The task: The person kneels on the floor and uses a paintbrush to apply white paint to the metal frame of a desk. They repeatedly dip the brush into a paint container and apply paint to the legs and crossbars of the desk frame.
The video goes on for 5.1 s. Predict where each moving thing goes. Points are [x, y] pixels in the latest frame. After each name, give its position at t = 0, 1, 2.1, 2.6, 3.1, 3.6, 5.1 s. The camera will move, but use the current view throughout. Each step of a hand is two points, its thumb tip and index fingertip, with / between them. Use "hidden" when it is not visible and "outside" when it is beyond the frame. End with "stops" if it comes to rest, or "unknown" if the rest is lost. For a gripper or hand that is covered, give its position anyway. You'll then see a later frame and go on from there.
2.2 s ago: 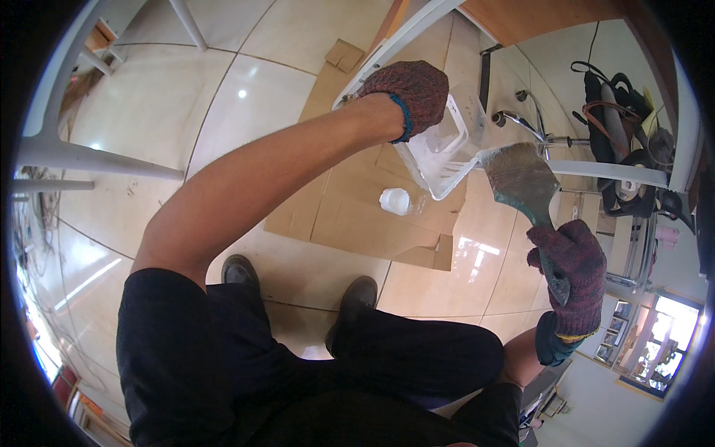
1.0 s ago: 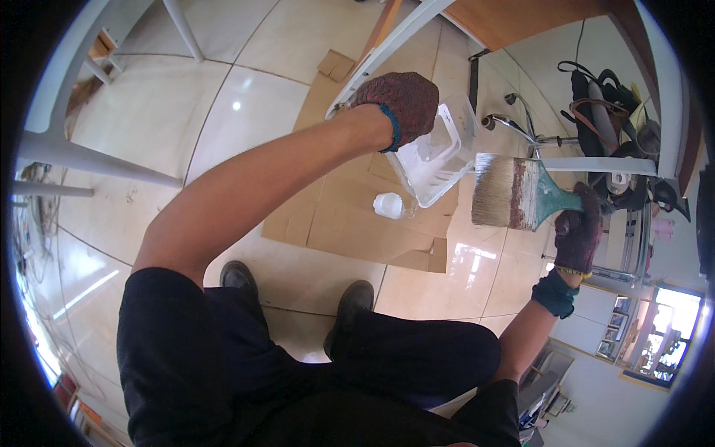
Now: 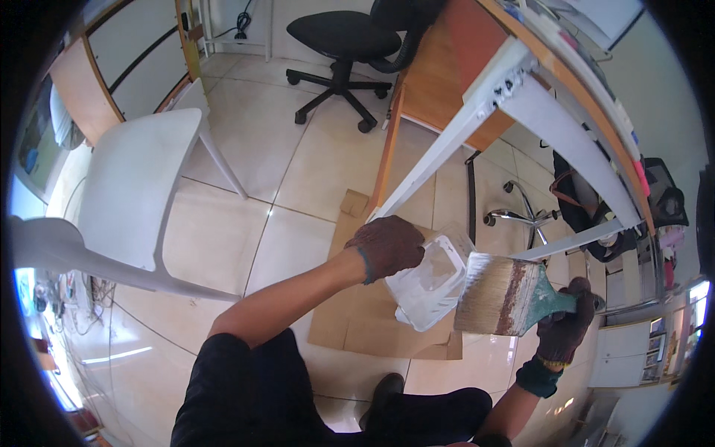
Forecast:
wide paintbrush with green handle: [532, 298] [584, 193] [543, 181] [544, 153] [549, 169] [530, 162] [577, 193]
clear plastic paint container: [430, 278] [430, 245] [425, 269] [417, 276] [412, 269] [413, 273] [413, 278]
left hand: [417, 250]/[406, 251] [411, 209]/[406, 197] [393, 240]/[391, 236] [393, 247]/[386, 244] [379, 246]/[383, 243] [391, 249]/[388, 241] [393, 248]/[386, 245]
right hand: [589, 292]/[576, 285] [642, 253]/[644, 236] [572, 234]/[607, 217] [570, 204]/[600, 185] [571, 218]/[606, 198] [560, 212]/[595, 184] [584, 257]/[619, 241]

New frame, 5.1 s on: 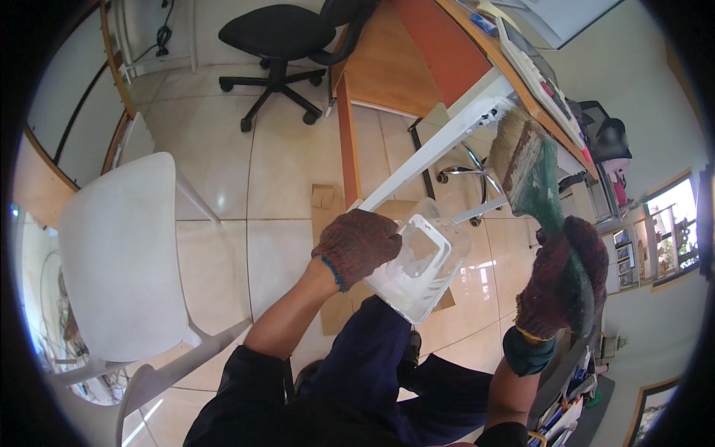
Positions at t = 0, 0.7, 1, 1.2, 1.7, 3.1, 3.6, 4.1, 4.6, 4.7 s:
wide paintbrush with green handle: [540, 196] [533, 202] [523, 199] [528, 198] [544, 197] [525, 204] [515, 207] [518, 211] [545, 199] [549, 204]
clear plastic paint container: [418, 260] [417, 262] [418, 263] [415, 262] [412, 262] [416, 261] [411, 262] [415, 261] [415, 245] [420, 240]
left hand: [397, 243]/[386, 240] [392, 246]/[386, 238] [393, 246]/[387, 240] [391, 245]/[383, 239] [386, 247]/[380, 242] [395, 242]/[383, 242] [392, 243]/[377, 244] [390, 243]/[381, 240] [398, 226]/[387, 216] [399, 221]/[386, 212]
right hand: [548, 236]/[569, 224] [541, 241]/[562, 229] [533, 240]/[552, 226] [541, 246]/[561, 232] [565, 243]/[585, 224] [541, 254]/[553, 243] [524, 256]/[538, 245] [530, 260]/[546, 249] [582, 242]/[586, 222] [577, 237]/[585, 219]

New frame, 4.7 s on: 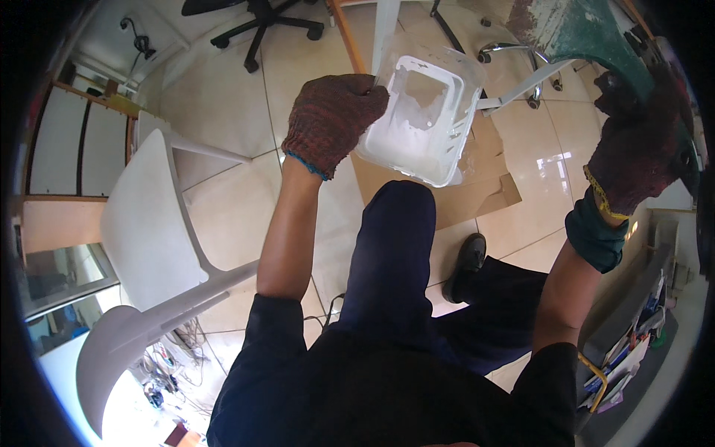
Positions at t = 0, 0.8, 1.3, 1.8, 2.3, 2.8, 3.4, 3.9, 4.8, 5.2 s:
wide paintbrush with green handle: [581, 30] [538, 33] [565, 27] outside [565, 21] [576, 25] [558, 40] [575, 52] [621, 63] [549, 30]
clear plastic paint container: [421, 115] [434, 120] [433, 121] [434, 122] [436, 123] [438, 125] stops
left hand: [381, 97]/[370, 92] [399, 99]/[390, 104] [400, 107]/[391, 106] [397, 103]/[386, 112] [405, 108]/[392, 110] stops
right hand: [641, 84]/[645, 60] [635, 88]/[621, 64] [637, 93]/[628, 73] [627, 53]/[615, 36] [638, 78]/[619, 55] [643, 86]/[627, 61] [612, 92]/[620, 85] [625, 109]/[629, 100] [651, 118]/[654, 111] [548, 94]/[571, 70]

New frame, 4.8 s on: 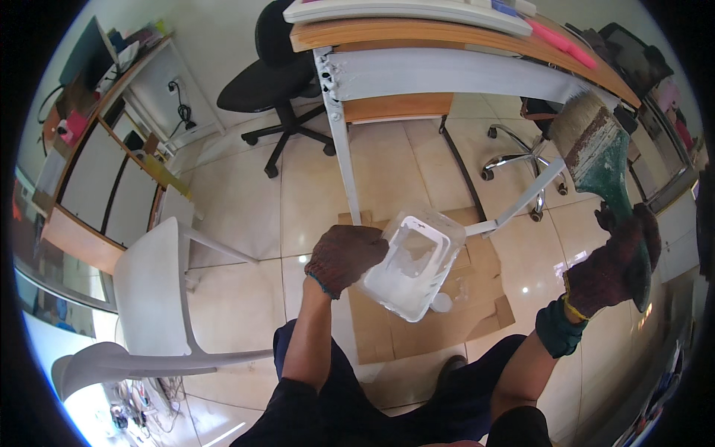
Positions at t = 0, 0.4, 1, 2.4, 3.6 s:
wide paintbrush with green handle: [601, 165] [500, 168] [591, 156] [448, 194] [567, 205]
clear plastic paint container: [412, 264] [415, 265] [411, 265] [411, 270] [429, 260]
left hand: [385, 247]/[376, 246] [385, 247]/[377, 248] [385, 248]/[378, 248] [389, 247]/[382, 251] [396, 245]/[393, 240]
right hand: [634, 221]/[641, 207] [496, 241]/[520, 212] [621, 212]/[631, 199] [456, 272]/[478, 244] [603, 239]/[608, 224]

